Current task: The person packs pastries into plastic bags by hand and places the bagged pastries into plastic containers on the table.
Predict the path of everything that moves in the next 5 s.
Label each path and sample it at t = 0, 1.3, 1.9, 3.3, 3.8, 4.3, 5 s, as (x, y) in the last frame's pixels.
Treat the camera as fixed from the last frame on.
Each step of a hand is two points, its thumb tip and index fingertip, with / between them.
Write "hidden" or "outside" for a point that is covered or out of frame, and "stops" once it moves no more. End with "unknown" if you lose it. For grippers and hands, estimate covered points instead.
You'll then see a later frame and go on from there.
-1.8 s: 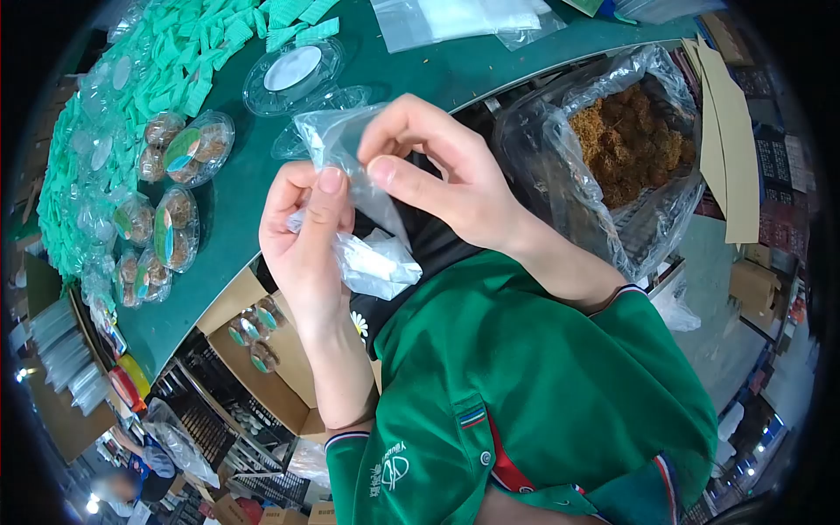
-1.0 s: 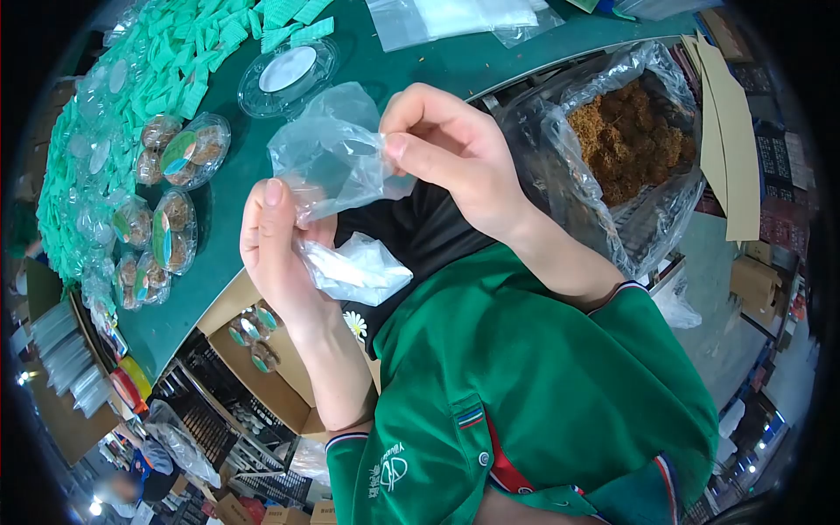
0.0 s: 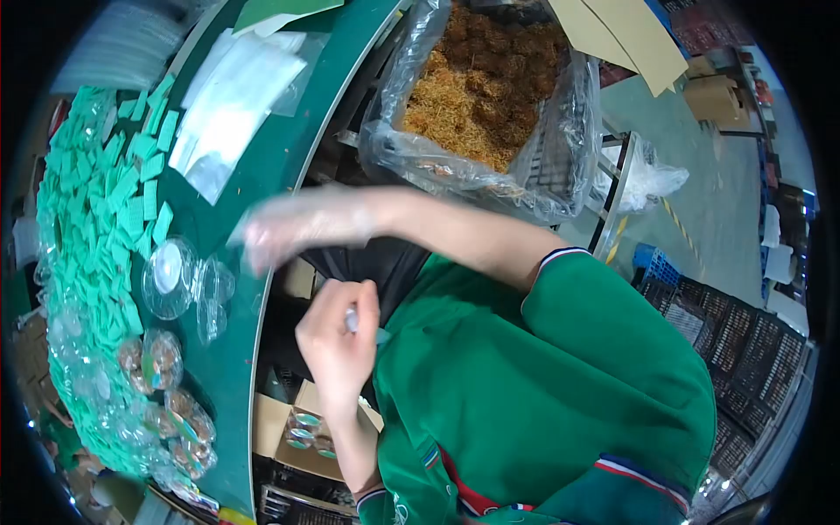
clear plastic bag: (295, 226) (464, 11) (459, 86) (244, 379) (286, 361) (283, 357) (269, 325)
round brown pastry: hidden hidden (454, 87) (249, 398) (296, 372) (282, 363) (272, 326)
crumpled bunch of plastic bags: (354, 322) (389, 233) (375, 252) (320, 386) (341, 405) (337, 400) (244, 396)
left hand: (368, 286)/(362, 299) (406, 214)/(398, 222) (392, 228)/(386, 241) (280, 367)/(244, 348) (256, 348)/(296, 326) (253, 370)/(278, 327) (249, 359)/(192, 359)
right hand: (252, 226)/(248, 258) (451, 18)/(452, 9) (453, 91)/(459, 84) (200, 299)/(206, 287) (259, 362)/(266, 346) (256, 343)/(266, 328) (252, 318)/(264, 306)

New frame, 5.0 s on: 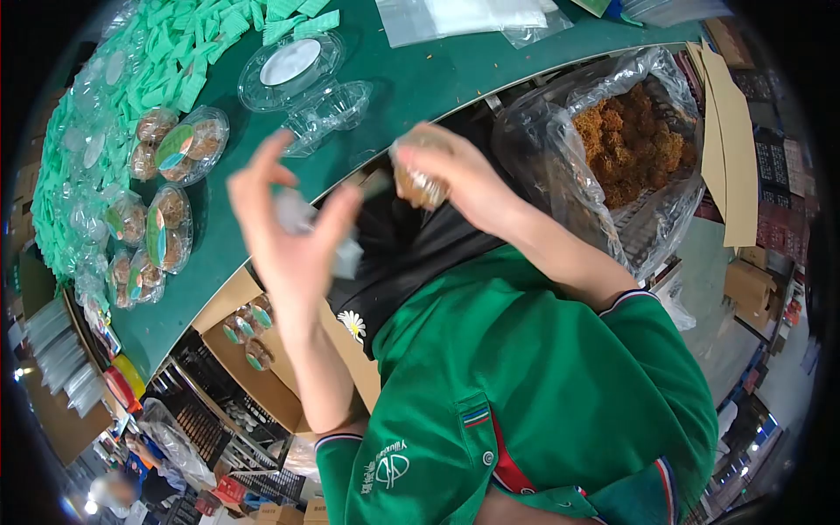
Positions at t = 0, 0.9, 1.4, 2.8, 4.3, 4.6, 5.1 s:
clear plastic bag: (419, 173) (354, 92) stops
round brown pastry: (420, 177) (354, 93) stops
crumpled bunch of plastic bags: (312, 228) (323, 162) (326, 229) (329, 217) (235, 308) (302, 320) (350, 283)
clear plastic bag: hidden hidden hidden (325, 166) (373, 193) (381, 222) (387, 211)
left hand: (354, 192)/(288, 142) (336, 146)/(325, 120) (290, 175)/(278, 146) (244, 204)/(265, 166) (197, 279)/(191, 265) (227, 256)/(290, 211) (305, 223)/(326, 215)
right hand: (399, 155)/(403, 158) (346, 109)/(336, 81) (338, 221)/(345, 196) (379, 203)/(361, 180) (448, 142)/(442, 157) (457, 158)/(444, 173) (465, 137)/(478, 200)

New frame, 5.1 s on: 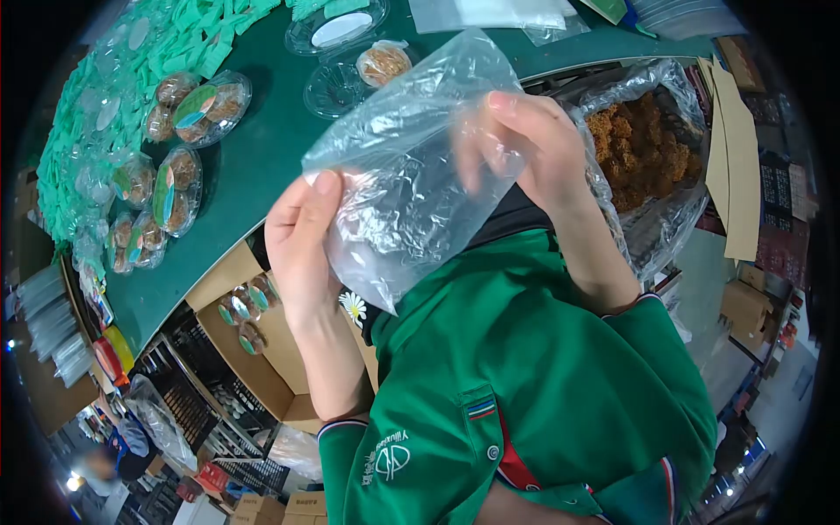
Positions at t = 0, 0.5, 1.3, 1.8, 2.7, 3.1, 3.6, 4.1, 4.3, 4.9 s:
crumpled bunch of plastic bags: (367, 236) (422, 236) (411, 251) (458, 251) (470, 264) (470, 266) (475, 267) stops
clear plastic bag: (413, 164) (415, 136) (437, 165) (432, 168) (601, 168) (604, 158) (592, 141) (588, 137) (589, 138) (595, 166)
left hand: (330, 169)/(350, 167) (370, 154)/(381, 162) (369, 168)/(377, 199) (458, 181)/(449, 189) (498, 199)/(482, 209) (496, 200)/(483, 209) (503, 210)/(495, 214) (499, 202)/(493, 210) stops
right hand: (494, 101)/(501, 164) (416, 176)/(424, 158) (464, 124)/(464, 125) (425, 185)/(413, 180) (595, 158)/(597, 153) (587, 142)/(586, 141) (576, 139)/(575, 126) (582, 152)/(574, 136) (591, 160)/(586, 158) (570, 168)/(560, 154)

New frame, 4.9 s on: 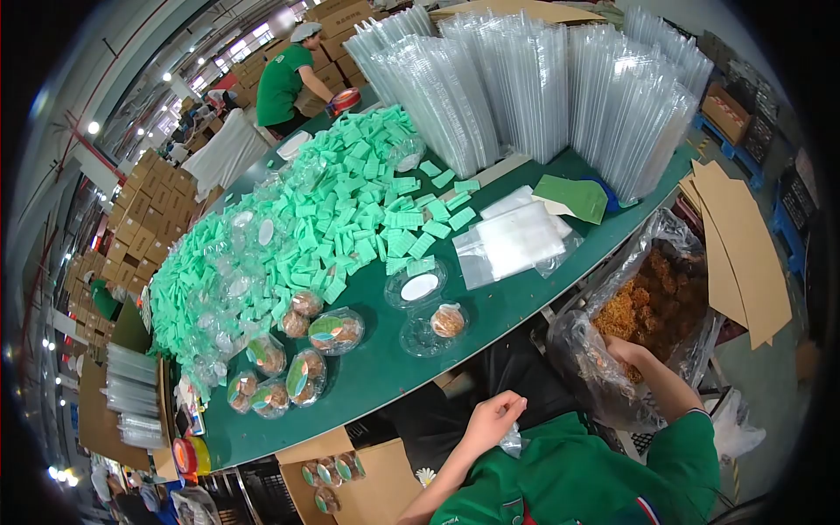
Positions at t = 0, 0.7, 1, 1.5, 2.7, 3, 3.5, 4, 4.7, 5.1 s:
crumpled bunch of plastic bags: (511, 441) (511, 441) (506, 441) (521, 417) (427, 445) (423, 448) (453, 446) (459, 434) (454, 442) (447, 445)
clear plastic bag: (613, 346) (620, 354) (626, 342) (510, 354) (409, 378) (419, 374) (446, 378) (453, 390) (463, 394) (442, 396)
round brown pastry: hidden hidden (626, 346) (513, 360) (412, 396) (423, 393) (452, 394) (462, 403) (468, 403) (441, 401)
left hand: (522, 403)/(521, 408) (524, 400)/(520, 406) (516, 402)/(513, 408) (520, 377)/(503, 354) (381, 390)/(403, 368) (392, 393)/(426, 373) (419, 403)/(443, 374) (435, 387)/(436, 391) (465, 415)/(460, 388) (412, 387)/(442, 385)
right hand: (591, 357)/(587, 346) (601, 363)/(594, 356) (625, 336)/(623, 341) (513, 353)/(509, 346) (455, 365)/(443, 335) (427, 404)/(419, 375) (445, 364)/(448, 359) (454, 361)/(443, 374) (452, 368)/(444, 382) (438, 381)/(418, 374)

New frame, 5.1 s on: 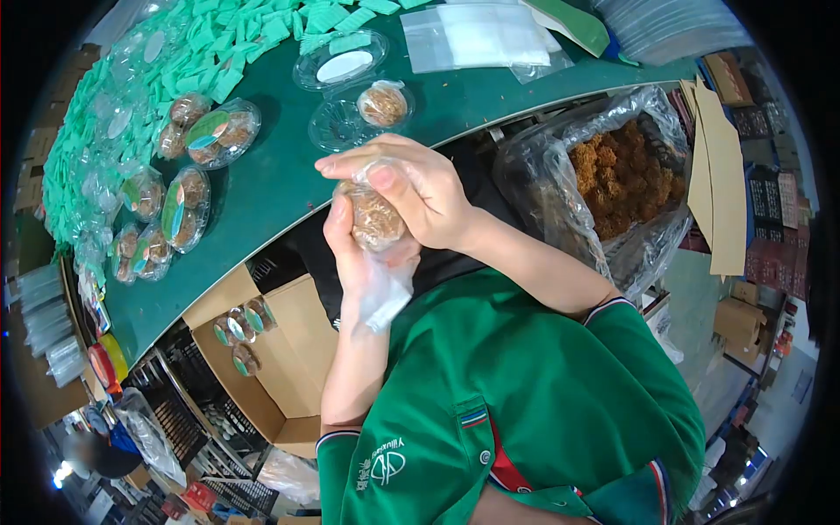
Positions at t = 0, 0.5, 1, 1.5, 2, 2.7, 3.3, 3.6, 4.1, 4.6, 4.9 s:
clear plastic bag: (382, 104) (382, 104) (382, 104) (382, 104) hidden hidden (358, 154) (361, 171) (283, 128) hidden hidden
round brown pastry: (382, 106) (382, 106) (382, 106) (382, 106) hidden hidden (358, 154) (361, 171) (283, 128) hidden hidden
crumpled bunch of plastic bags: (385, 295) (349, 174) (343, 181) (339, 188) (376, 200) (362, 198) (367, 221) (349, 227) (289, 167) (314, 157) (292, 174)
clear plastic bag: (378, 210) (341, 118) (328, 125) (324, 130) hidden hidden (317, 101) (327, 127) (251, 115) hidden hidden
round brown pastry: (375, 218) (341, 119) (328, 125) (324, 131) hidden hidden (317, 101) (327, 127) (251, 115) hidden hidden
clear oval container tray: (358, 117) (357, 118) (348, 127) (350, 128) (347, 142) (351, 139) (341, 133) (349, 153) (272, 123) (267, 111) (255, 118)
clear oval lid with green label: (341, 63) (341, 63) (341, 63) (346, 88) (344, 127) (344, 127) (344, 133) (348, 145) (267, 119) (258, 106) (250, 113)
left hand: (325, 196)/(376, 192) (361, 117)/(331, 94) (346, 142)/(318, 109) (345, 148)/(314, 116) (337, 152)/(349, 140) (310, 150)/(333, 157) (312, 164)/(324, 166) (314, 168)/(327, 175) (249, 146)/(262, 145) (301, 119)/(287, 98) (287, 137)/(282, 114)
right hand: (375, 179)/(338, 170) (369, 111)/(365, 90) (359, 119)/(355, 96) (340, 13)/(318, 49) (296, 146)/(310, 113) (328, 151)/(345, 102) (344, 117)/(363, 96) (363, 119)/(361, 118) (384, 130)/(377, 136) (797, 331)/(767, 343) unknown

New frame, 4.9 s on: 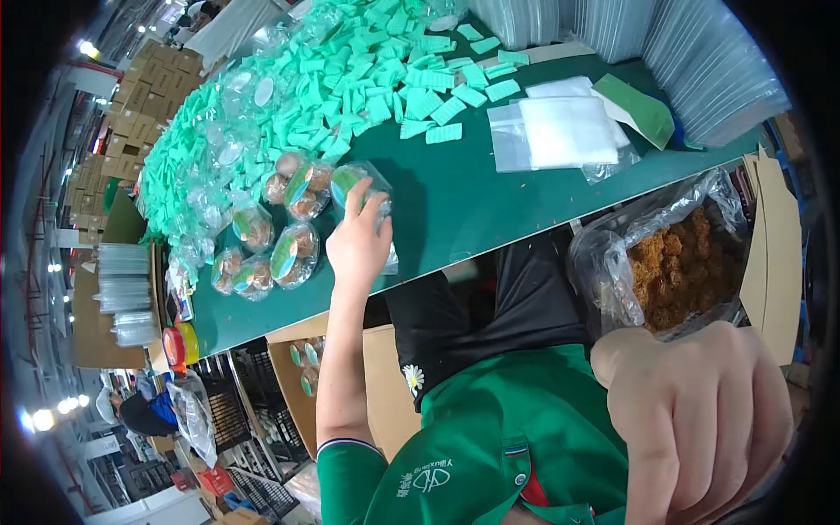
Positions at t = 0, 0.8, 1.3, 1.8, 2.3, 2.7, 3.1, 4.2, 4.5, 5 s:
crumpled bunch of plastic bags: (388, 253) (443, 279) (287, 192) (244, 129) (263, 152) hidden hidden (274, 167) (273, 155) (268, 149)
empty clear plastic container piece: hidden hidden hidden (202, 114) (206, 147) (206, 152) (221, 154) (226, 142) (235, 129) (243, 103)
left hand: (387, 221)/(384, 202) (448, 226)/(452, 223) (277, 152)/(273, 138) (231, 105)/(203, 111) (254, 121)/(251, 114) (239, 150)/(243, 138) (255, 159)/(247, 148) (262, 152)/(254, 147) (254, 141)/(245, 138) (245, 127)/(232, 121)
right hand: (688, 500)/(698, 481) (493, 34)/(484, 22) (433, 187)/(426, 160) stops

